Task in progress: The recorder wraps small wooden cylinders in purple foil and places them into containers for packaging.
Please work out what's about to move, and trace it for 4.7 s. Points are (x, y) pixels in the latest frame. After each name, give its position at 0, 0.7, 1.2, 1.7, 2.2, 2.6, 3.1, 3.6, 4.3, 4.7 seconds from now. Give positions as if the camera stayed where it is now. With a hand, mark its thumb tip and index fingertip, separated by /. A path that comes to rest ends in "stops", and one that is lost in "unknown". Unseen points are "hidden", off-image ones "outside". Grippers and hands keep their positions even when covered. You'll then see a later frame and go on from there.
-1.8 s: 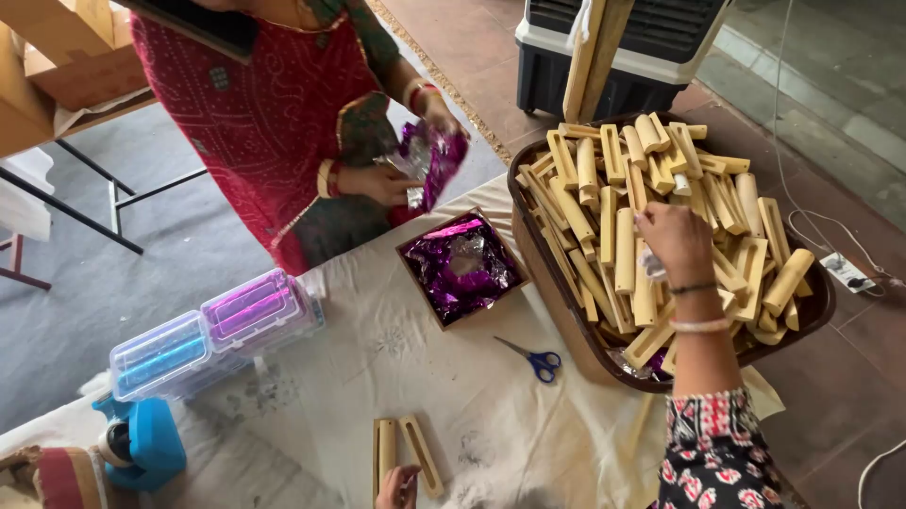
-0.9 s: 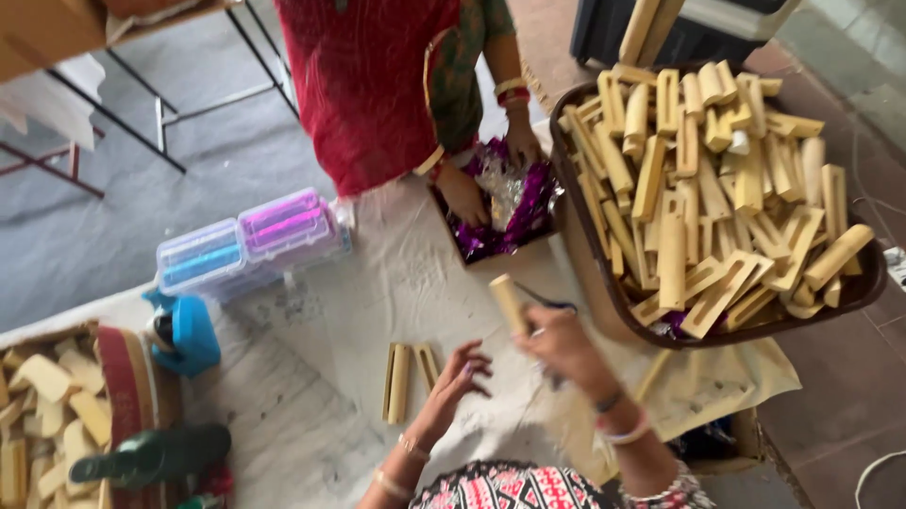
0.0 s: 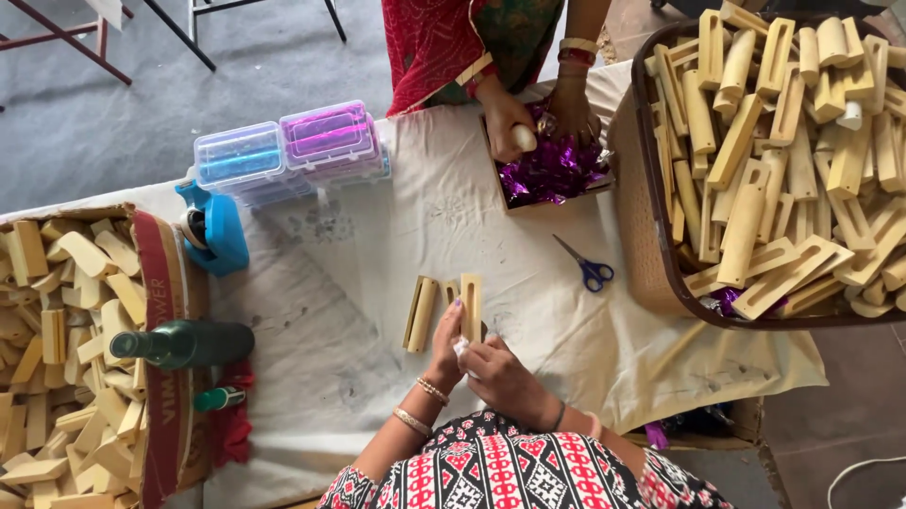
slotted wooden cylinder: (471, 311) (493, 343) (476, 343) (462, 323) (449, 303) (414, 286) (402, 271) stops
slotted wooden cylinder: (419, 314) (419, 314) (419, 314) (419, 314) (416, 316) (389, 313) (374, 319) (365, 304) (369, 302) (366, 310)
slotted wooden cylinder: (450, 296) (450, 296) (450, 296) (451, 304) hidden hidden hidden (376, 301) (380, 304) (381, 310)
white wiping rag: (463, 348) (503, 343) (500, 349) (541, 332) (545, 346) (552, 347) (557, 349) (571, 310) stops
left hand: (458, 322)/(461, 300) (487, 324)/(493, 317) (473, 324)/(471, 315) (473, 327)/(446, 293) (441, 330)/(444, 293) (410, 311)/(408, 275) (409, 288)/(390, 264) (384, 331)/(358, 305) (387, 330)/(364, 298) (380, 319)/(353, 297)
right hand: (472, 370)/(468, 361) (502, 352)/(499, 329) (499, 353)/(504, 340) (537, 334)/(549, 298) (549, 359)/(551, 331) (552, 360)/(553, 333) (565, 355)/(554, 333) (579, 318)/(586, 296) (589, 284)/(593, 278) (561, 174)/(571, 153)

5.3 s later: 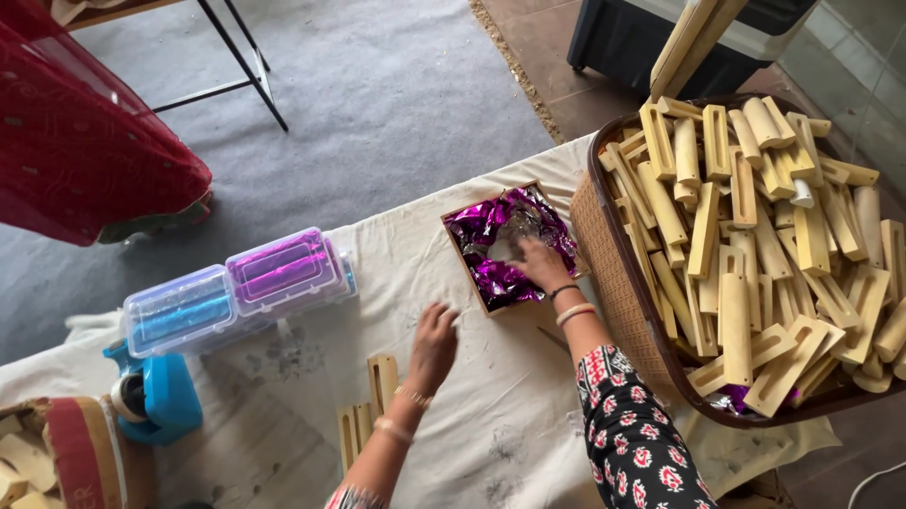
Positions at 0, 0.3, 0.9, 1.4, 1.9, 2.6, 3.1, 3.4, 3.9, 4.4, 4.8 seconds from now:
purple and silver foil sheet: hidden (482, 244) (487, 236) (485, 250) (430, 347) (445, 470) (446, 460) (441, 455) (456, 463) stops
round beige paperweight: hidden (501, 251) (505, 246) (521, 241) stops
left hand: (453, 328)/(456, 312) (489, 261)/(494, 243) (481, 238)/(479, 228) (465, 246)/(468, 244) (410, 320)/(410, 306) (452, 447)/(460, 424) (403, 431)/(419, 410) (388, 406)/(400, 393) (458, 461)/(450, 430) (463, 466)/(438, 425) (467, 471)/(440, 427)
right hand: (509, 264)/(518, 244) (500, 257)/(504, 229) (496, 258)/(509, 240) (504, 254)/(532, 224) (530, 243)/(529, 239) (485, 422)/(472, 413) (482, 437)/(486, 423) (485, 440)/(489, 433) (503, 466)/(497, 450) (460, 408)/(457, 377) (428, 432)/(408, 423)

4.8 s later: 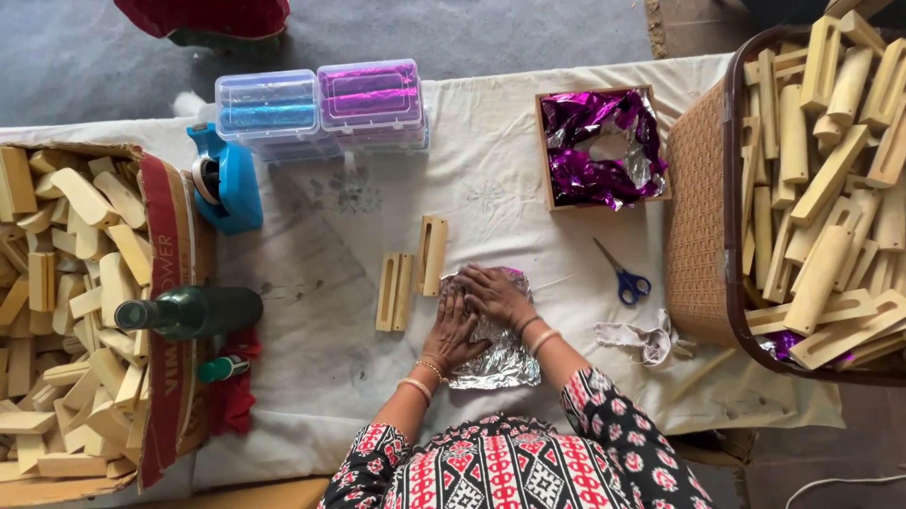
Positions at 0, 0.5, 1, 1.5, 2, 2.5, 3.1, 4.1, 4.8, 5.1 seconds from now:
slotted wooden cylinder: (432, 254) (432, 254) (432, 254) (432, 254) (432, 254) (435, 250) (470, 248) (504, 282) stops
left hand: (493, 342)/(477, 298) (492, 402)/(513, 385) (500, 368)/(505, 334) (500, 400)/(514, 365) (471, 337)/(478, 314) (446, 281)/(428, 250) (470, 278)/(464, 255) (480, 301)/(483, 275) (475, 298)/(481, 277) (475, 298)/(477, 279)
right hand: (467, 298)/(452, 283) (461, 292)/(449, 265) (464, 291)/(454, 261) (491, 298)/(498, 291) (506, 314)/(507, 302) (481, 315)/(487, 270) (482, 311)/(484, 262) (524, 281)/(522, 264) (528, 282)/(521, 267) (528, 287)/(524, 274)

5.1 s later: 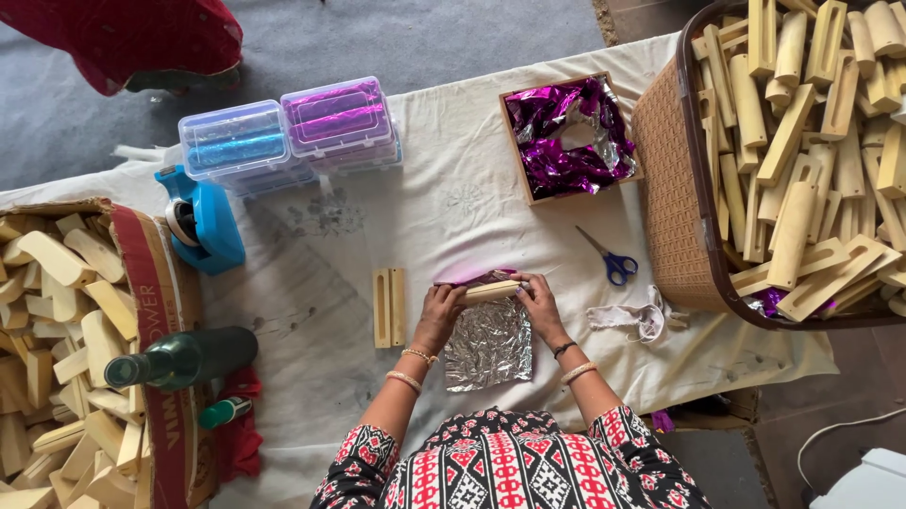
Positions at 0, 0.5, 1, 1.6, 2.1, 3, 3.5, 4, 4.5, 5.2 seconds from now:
slotted wooden cylinder: (491, 291) (485, 297) (491, 306) (487, 309) (482, 312) (480, 310) (482, 310) (483, 307) (490, 304) (494, 304)
left hand: (465, 307)/(465, 288) (457, 308)/(464, 292) (457, 321)/(465, 305) (463, 321)/(459, 311) (458, 323)/(452, 310) (448, 317)/(447, 312) (448, 325)/(448, 319) (453, 324)/(451, 316) (463, 312)/(465, 294) (446, 311)/(471, 291)
right hand: (516, 289)/(511, 276) (501, 282)/(507, 259) (503, 276)/(502, 270) (510, 319)/(512, 312) (510, 321)/(508, 317) (511, 316)/(516, 313) (509, 323)/(515, 316) (513, 313)/(513, 294) stops

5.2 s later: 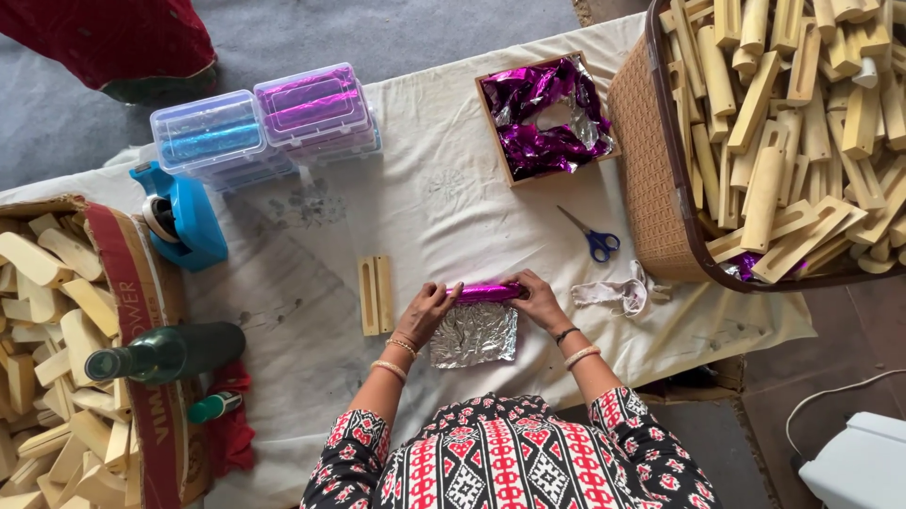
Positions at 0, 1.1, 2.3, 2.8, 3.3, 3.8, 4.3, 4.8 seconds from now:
slotted wooden cylinder: (484, 293) (479, 298) (474, 304) (474, 307) (470, 316) stops
left hand: (437, 302)/(461, 281) (443, 309)/(458, 294) (443, 315)/(447, 300) (442, 316)/(447, 304) (446, 324)/(445, 308) (441, 325)/(446, 309) (446, 333)/(447, 313) (445, 334)/(447, 316)
right hand: (507, 303)/(501, 283) (499, 306)/(500, 283) (500, 313)/(500, 303) (496, 318)/(494, 293) (498, 324)/(493, 310) (493, 327)/(492, 307) stops

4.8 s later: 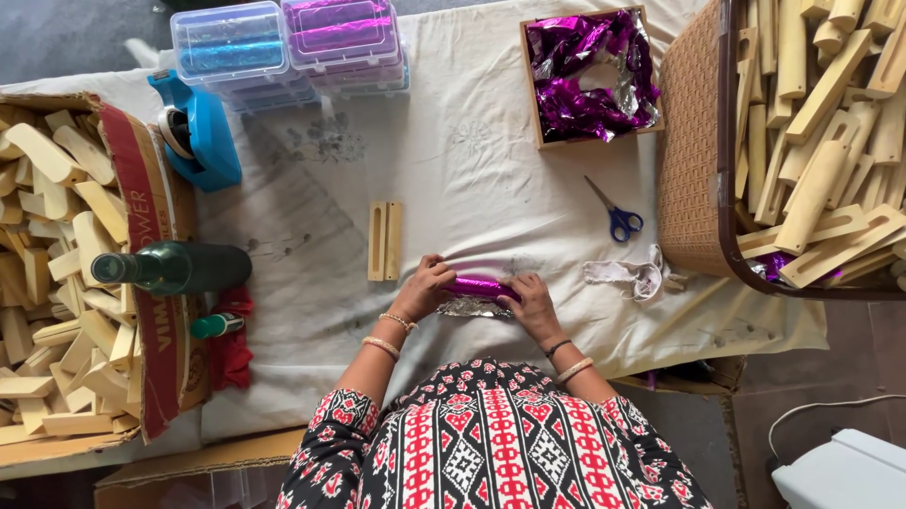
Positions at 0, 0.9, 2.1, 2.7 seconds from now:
slotted wooden cylinder: (477, 287) (474, 302) (477, 312) (474, 314)
purple and silver foil sheet: (476, 294) (474, 302) (477, 312) (474, 314)
left hand: (450, 295)/(455, 277) (446, 312)/(457, 299) (454, 316)/(458, 298) (450, 322)/(462, 301)
right hand: (499, 298)/(499, 280) (494, 316)/(496, 302) (487, 325)/(487, 301) (487, 327)/(483, 302)

